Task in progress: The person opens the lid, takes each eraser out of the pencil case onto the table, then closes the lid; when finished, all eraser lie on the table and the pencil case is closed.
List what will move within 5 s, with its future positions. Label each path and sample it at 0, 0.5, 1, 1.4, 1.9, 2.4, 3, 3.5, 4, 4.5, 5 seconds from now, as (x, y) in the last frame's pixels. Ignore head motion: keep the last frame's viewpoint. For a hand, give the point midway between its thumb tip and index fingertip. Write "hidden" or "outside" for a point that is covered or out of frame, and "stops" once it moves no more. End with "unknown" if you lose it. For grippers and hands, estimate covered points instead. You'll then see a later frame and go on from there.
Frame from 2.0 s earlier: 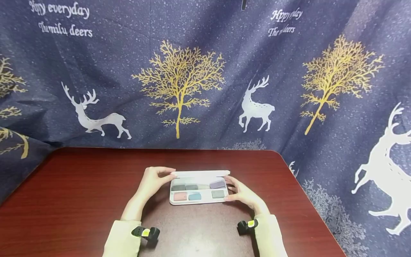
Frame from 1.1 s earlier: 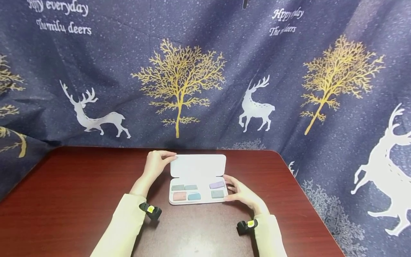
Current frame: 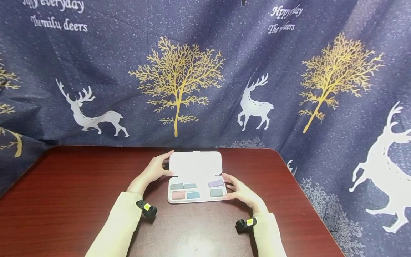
left hand: (172, 163) (172, 162) (171, 163) (168, 161) (175, 173) (179, 182) stops

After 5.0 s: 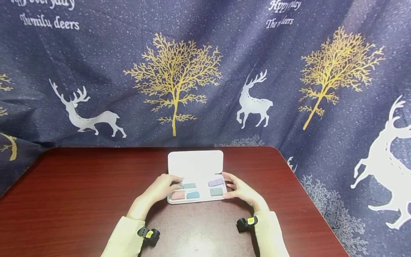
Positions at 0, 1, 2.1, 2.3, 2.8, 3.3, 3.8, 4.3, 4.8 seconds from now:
gray-green eraser: (179, 186) (178, 185) (166, 181) (163, 182) (161, 185) stops
left hand: (180, 184) (179, 187) (168, 179) (166, 181) (163, 184) (164, 186) (163, 188) (163, 188) (164, 182)

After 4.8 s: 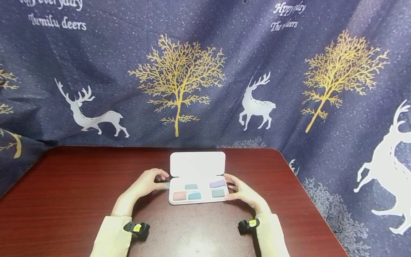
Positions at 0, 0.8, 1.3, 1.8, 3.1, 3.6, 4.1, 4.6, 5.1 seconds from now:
gray-blue eraser: (191, 186) (191, 186) (192, 186) (191, 186) (192, 186) (186, 183) (173, 182) (157, 183) (149, 185)
left hand: (166, 182) (190, 186) (190, 187) (190, 187) (188, 187) (183, 182) (170, 181) (153, 183) (144, 185)

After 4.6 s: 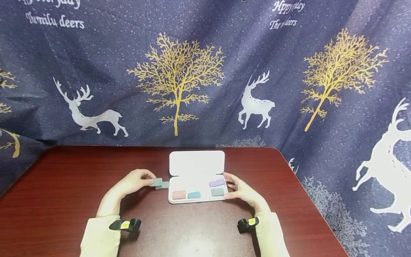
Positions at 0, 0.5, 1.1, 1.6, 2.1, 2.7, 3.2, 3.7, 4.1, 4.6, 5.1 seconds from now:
left hand: (152, 182) (144, 185) (145, 187) (145, 188) (146, 189) (146, 189) (146, 183) (161, 177) (175, 177) (189, 183) (203, 184)

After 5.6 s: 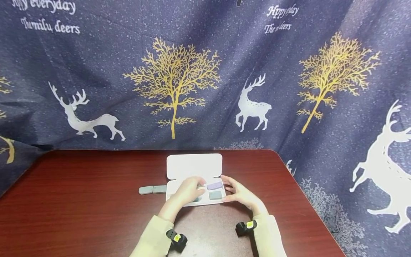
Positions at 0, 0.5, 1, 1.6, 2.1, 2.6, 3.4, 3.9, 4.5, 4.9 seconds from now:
white eraser: (202, 187) (202, 188) (202, 188) (204, 188) (203, 188) (204, 188) (203, 186) (191, 187) (170, 186) (150, 185)
left hand: (204, 188) (203, 190) (203, 191) (203, 189) (203, 188) (202, 189) (204, 185) (194, 186) (172, 185) (152, 184)

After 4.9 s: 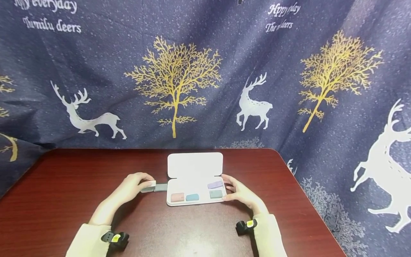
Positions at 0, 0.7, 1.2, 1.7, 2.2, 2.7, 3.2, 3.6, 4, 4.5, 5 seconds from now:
white eraser: (151, 183) (132, 188) stops
left hand: (153, 183) (134, 188) (135, 189) (137, 191) (137, 190) (135, 188) (134, 189) (133, 187) (137, 182) (153, 184) (180, 181)

